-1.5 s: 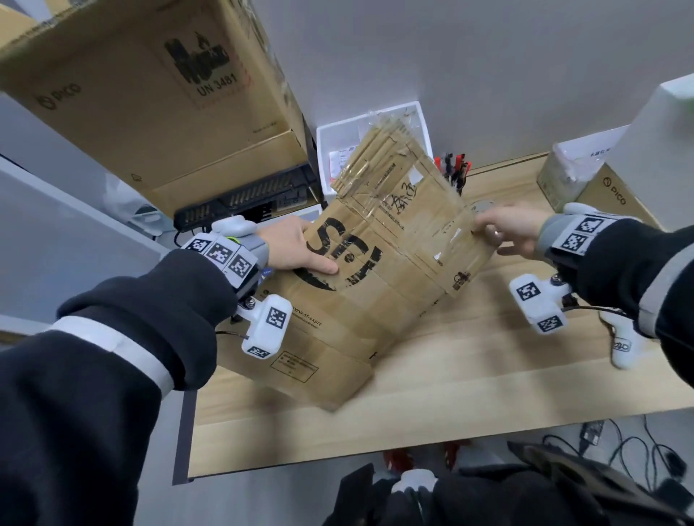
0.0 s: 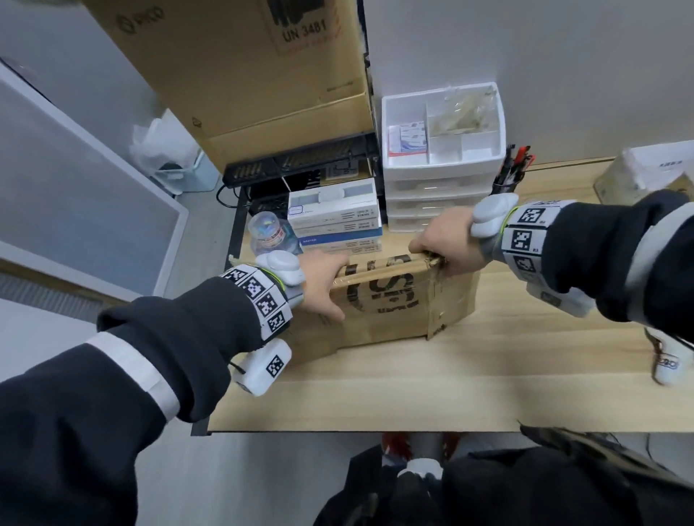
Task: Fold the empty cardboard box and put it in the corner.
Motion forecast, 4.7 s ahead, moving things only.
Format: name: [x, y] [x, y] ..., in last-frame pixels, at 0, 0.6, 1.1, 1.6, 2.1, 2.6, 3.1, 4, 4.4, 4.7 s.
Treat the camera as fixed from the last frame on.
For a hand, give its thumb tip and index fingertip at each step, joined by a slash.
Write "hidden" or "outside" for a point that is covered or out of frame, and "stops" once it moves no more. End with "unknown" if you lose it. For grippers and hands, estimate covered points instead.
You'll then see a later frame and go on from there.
flattened brown cardboard box: [380, 302] [367, 307] [342, 314] [215, 404] outside outside outside outside outside outside
left hand: [344, 319]/[337, 275] [293, 315]/[284, 298] [266, 339]/[249, 325] [118, 495]/[105, 474] outside outside unknown
right hand: [438, 270]/[433, 259] [423, 269]/[418, 258] [389, 272]/[370, 263] [242, 341]/[221, 333] outside outside outside outside outside outside

